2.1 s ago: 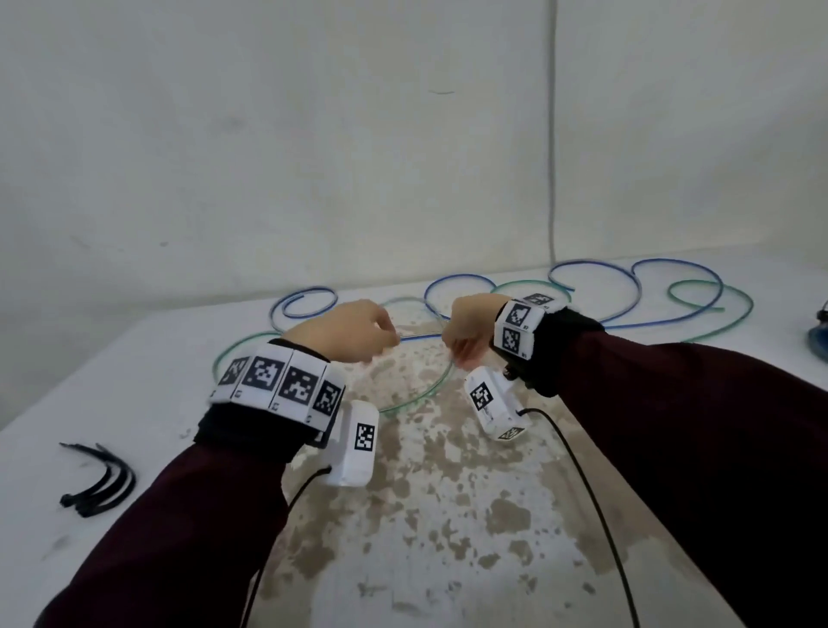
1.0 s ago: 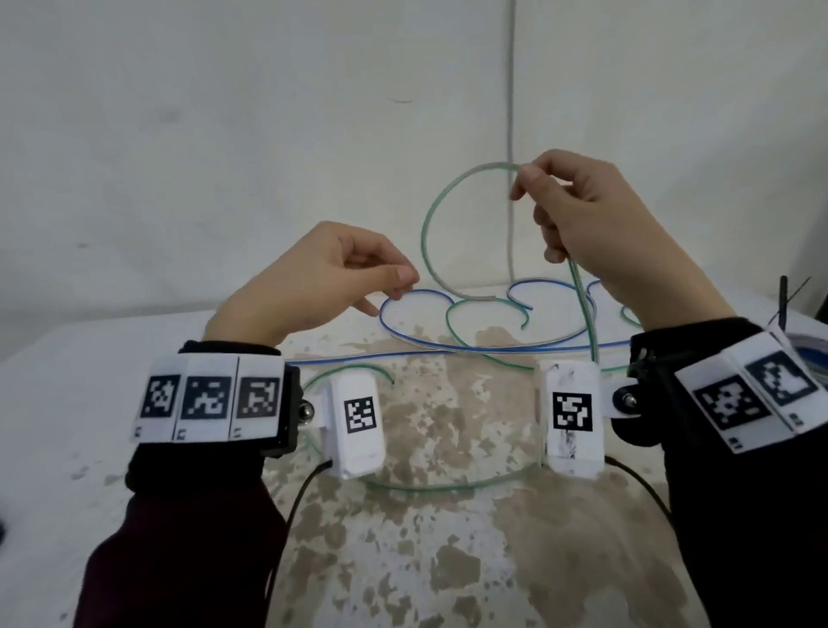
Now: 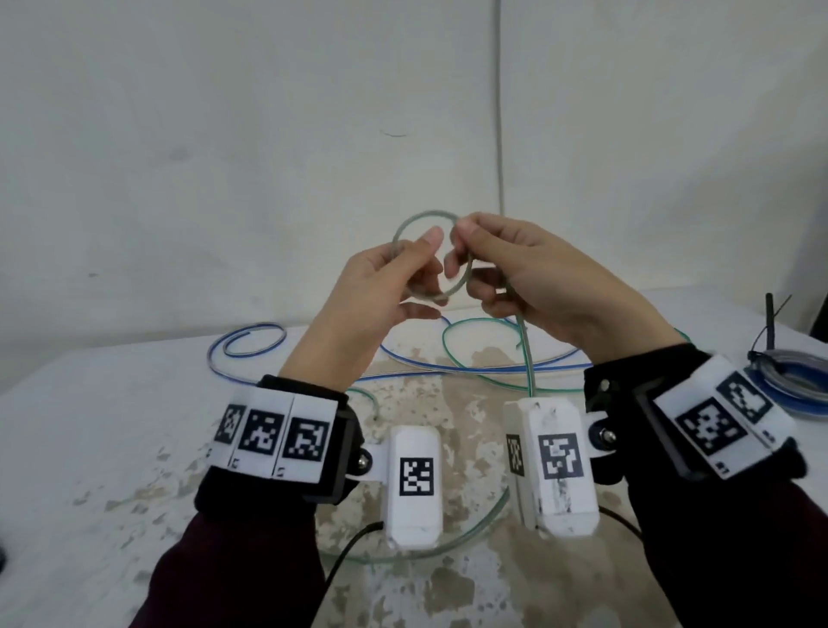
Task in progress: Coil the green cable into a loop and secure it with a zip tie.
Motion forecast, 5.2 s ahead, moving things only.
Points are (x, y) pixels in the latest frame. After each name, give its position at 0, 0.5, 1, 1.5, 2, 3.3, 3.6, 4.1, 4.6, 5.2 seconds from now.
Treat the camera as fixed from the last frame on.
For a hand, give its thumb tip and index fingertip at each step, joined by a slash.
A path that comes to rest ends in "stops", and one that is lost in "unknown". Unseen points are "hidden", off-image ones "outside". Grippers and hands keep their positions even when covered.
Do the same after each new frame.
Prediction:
translucent green cable: (433, 256) (428, 327) (411, 274) (431, 283) (419, 279) (434, 294) (415, 267) (407, 265) (402, 262) (396, 247)
left hand: (436, 236)/(440, 272) (433, 263)/(432, 304) (398, 228)/(400, 262) (417, 252)/(431, 279) (395, 236)/(399, 270) (410, 241)/(412, 270) (385, 215)/(387, 254) (379, 218)/(385, 256) (370, 204)/(379, 251) (348, 192)/(362, 237)
right hand: (456, 224)/(460, 254) (438, 269)/(444, 288) (442, 243)/(425, 287) (437, 236)/(439, 274) (440, 245)/(431, 277) (435, 236)/(423, 278) (437, 226)/(434, 278) (436, 229)/(427, 266) (432, 243)/(394, 267) (427, 235)/(395, 263)

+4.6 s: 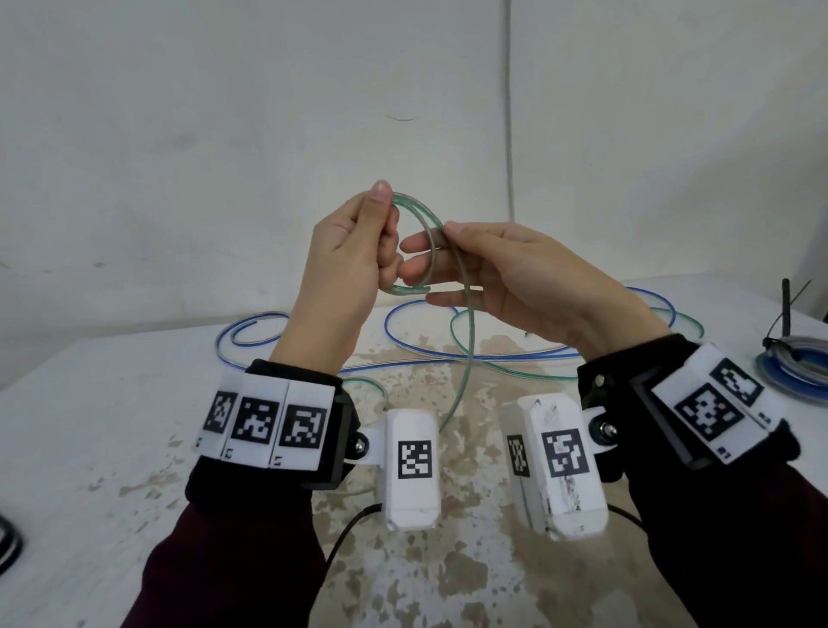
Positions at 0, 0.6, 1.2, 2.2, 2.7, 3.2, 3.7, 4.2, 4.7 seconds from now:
translucent green cable: (414, 246) (407, 230) (424, 271) (415, 250) (428, 261) (426, 246) (426, 251) (420, 239) (458, 286)
left hand: (381, 186)/(391, 234) (358, 174)/(373, 219) (410, 212)/(411, 255) (395, 199)/(398, 238) (418, 212)/(422, 253) (402, 189)/(404, 239) (404, 192)/(395, 243) (387, 186)/(389, 231) (437, 231)/(435, 269)
right hand: (444, 226)/(405, 251) (439, 217)/(407, 246) (439, 221)/(453, 261) (445, 213)/(448, 246) (446, 206)/(429, 252) (449, 204)/(429, 247) (443, 206)/(439, 249) (452, 200)/(428, 235) (443, 214)/(454, 260)

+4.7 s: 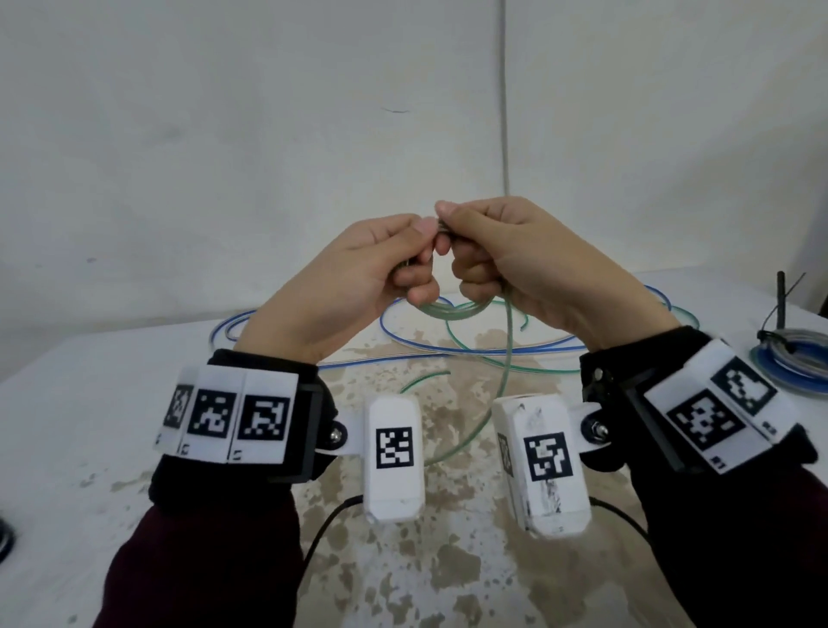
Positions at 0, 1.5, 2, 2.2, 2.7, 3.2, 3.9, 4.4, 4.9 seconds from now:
translucent green cable: (450, 278) (438, 230) (425, 239) (438, 253) (421, 243) (434, 274) (433, 256) (424, 242) (421, 240)
left hand: (428, 222)/(427, 260) (403, 199)/(414, 222) (400, 197)/(408, 226) (418, 212)/(425, 240) (405, 200)/(414, 228) (427, 216)/(423, 259) (421, 197)/(423, 241) (400, 186)/(404, 233) (402, 178)/(397, 232)
right hand: (435, 205)/(446, 252) (463, 181)/(443, 226) (454, 187)/(430, 234) (449, 195)/(446, 240) (455, 197)/(438, 247) (437, 201)/(446, 257) (443, 187)/(449, 238) (456, 194)/(438, 237) (449, 182)/(430, 239)

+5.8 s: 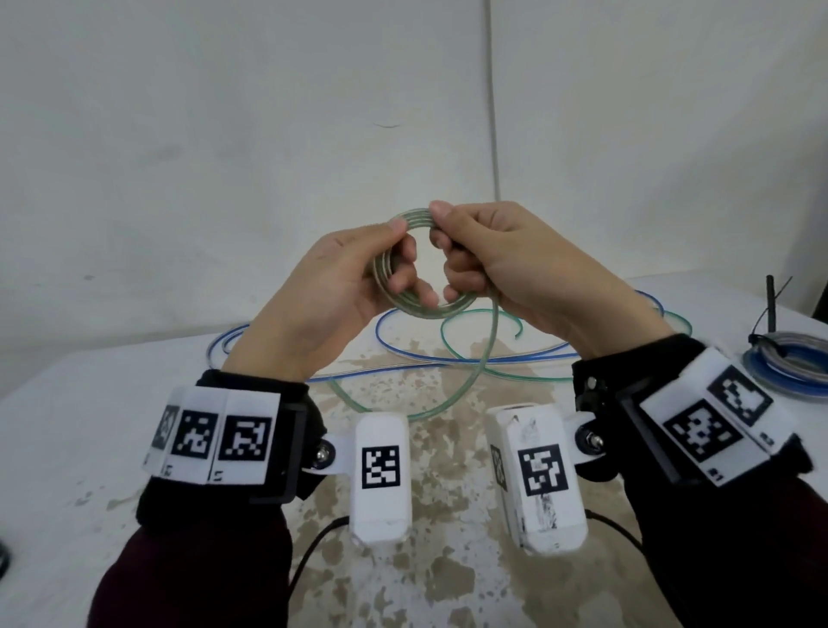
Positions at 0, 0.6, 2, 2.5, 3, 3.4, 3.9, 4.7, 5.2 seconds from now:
translucent green cable: (424, 264) (415, 250) (417, 276) (402, 226) (430, 295) (394, 251) (421, 303) (383, 256) (191, 414)
left hand: (401, 225)/(417, 259) (387, 218)/(399, 226) (397, 236)/(408, 261) (366, 199)/(369, 223) (417, 235)/(423, 281) (362, 199)/(365, 237) (407, 242)/(412, 283) (342, 196)/(352, 242) (58, 449)/(37, 476)
right hand: (429, 204)/(444, 246) (443, 202)/(424, 243) (433, 220)/(414, 255) (445, 198)/(415, 234) (423, 218)/(430, 271) (432, 219)/(399, 255) (418, 232)/(414, 278) (415, 205)/(401, 247) (223, 349)/(204, 392)

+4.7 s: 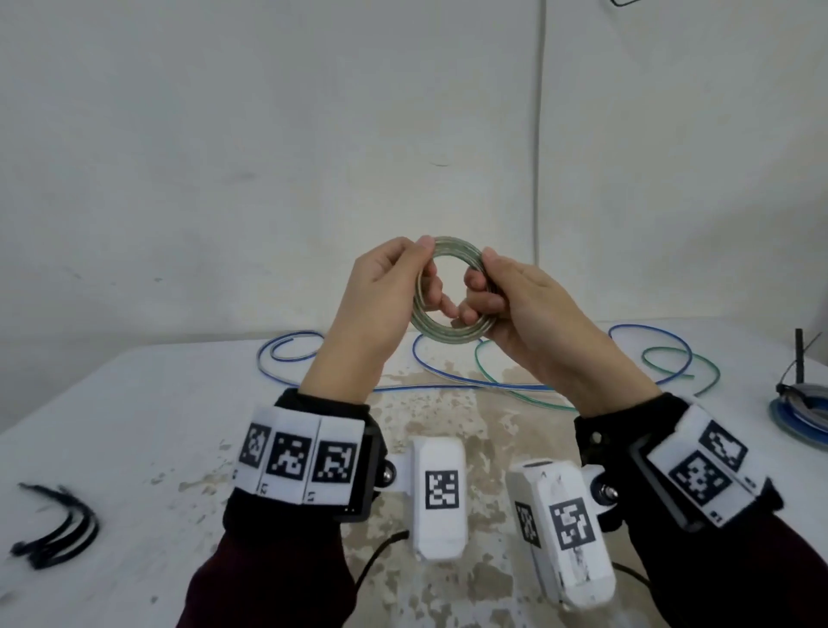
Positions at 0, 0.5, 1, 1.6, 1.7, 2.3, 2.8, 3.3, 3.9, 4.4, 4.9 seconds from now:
translucent green cable: (455, 290) (281, 410) (185, 472) (249, 442) (297, 417) (435, 319) (430, 332) (424, 326) (412, 320) (412, 315) (434, 335)
black zip tie: (62, 528) hidden hidden (92, 406) (186, 362) (408, 335) (424, 298) (412, 276) (421, 308) (432, 309) (444, 318)
left hand: (426, 238)/(433, 278) (155, 431)/(135, 452) (51, 529)/(25, 533) (213, 312)/(210, 341) (276, 268)/(291, 292) (417, 234)/(421, 266) (435, 273)/(430, 288) (412, 267)/(409, 276) (412, 261)/(416, 272) (425, 268)/(428, 277) (447, 288)/(447, 297)
right hand: (484, 248)/(474, 284) (308, 357)/(296, 393) (212, 407)/(198, 450) (261, 373)/(273, 421) (302, 353)/(320, 401) (446, 272)/(455, 314) (436, 278)/(433, 313) (406, 275)/(406, 293) (427, 281)/(433, 323) (433, 266)/(442, 313) (454, 267)/(454, 275)

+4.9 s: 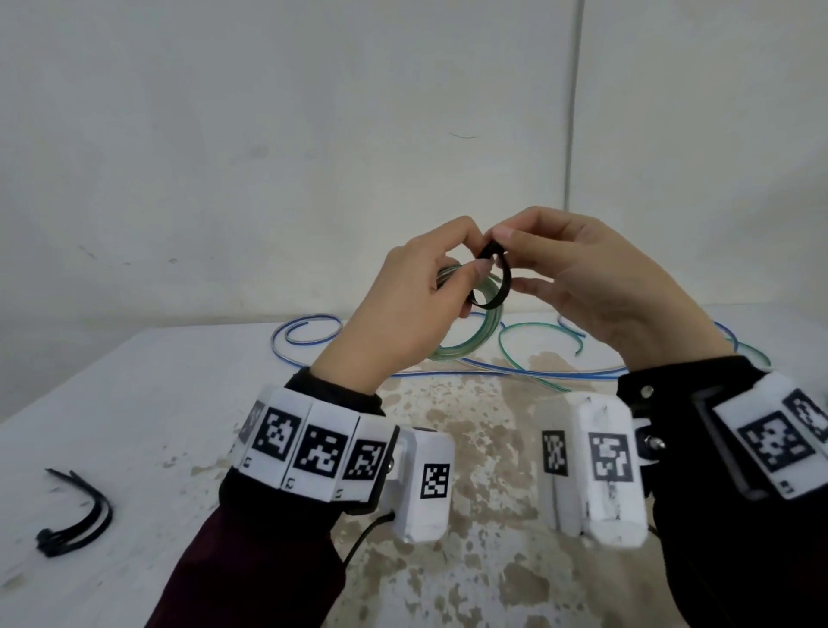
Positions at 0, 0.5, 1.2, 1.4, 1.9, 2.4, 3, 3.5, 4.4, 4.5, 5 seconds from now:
translucent green cable: (466, 312) (456, 327) (485, 324) (490, 324) (488, 324) (504, 323) (511, 331) (501, 311) (803, 401) outside outside
black zip tie: (498, 278) (488, 257) (522, 208) (527, 205) (511, 197) (513, 210) (529, 217) (527, 205) (769, 297) outside outside
left hand: (481, 259)/(480, 270) (471, 265)/(473, 289) (484, 250)/(486, 280) (487, 252)/(495, 282) (479, 249)/(496, 284) (515, 247)/(506, 289) (505, 257)/(510, 296) (520, 241)/(510, 279) (703, 327)/(725, 345) (691, 351)/(717, 362) (609, 385)/(629, 390)
right hand: (489, 236)/(490, 244) (485, 237)/(474, 256) (500, 213)/(511, 232) (507, 211)/(519, 224) (495, 209)/(504, 220) (497, 217)/(502, 231) (511, 221)/(523, 235) (503, 216)/(522, 231) (789, 381)/(787, 377) outside outside

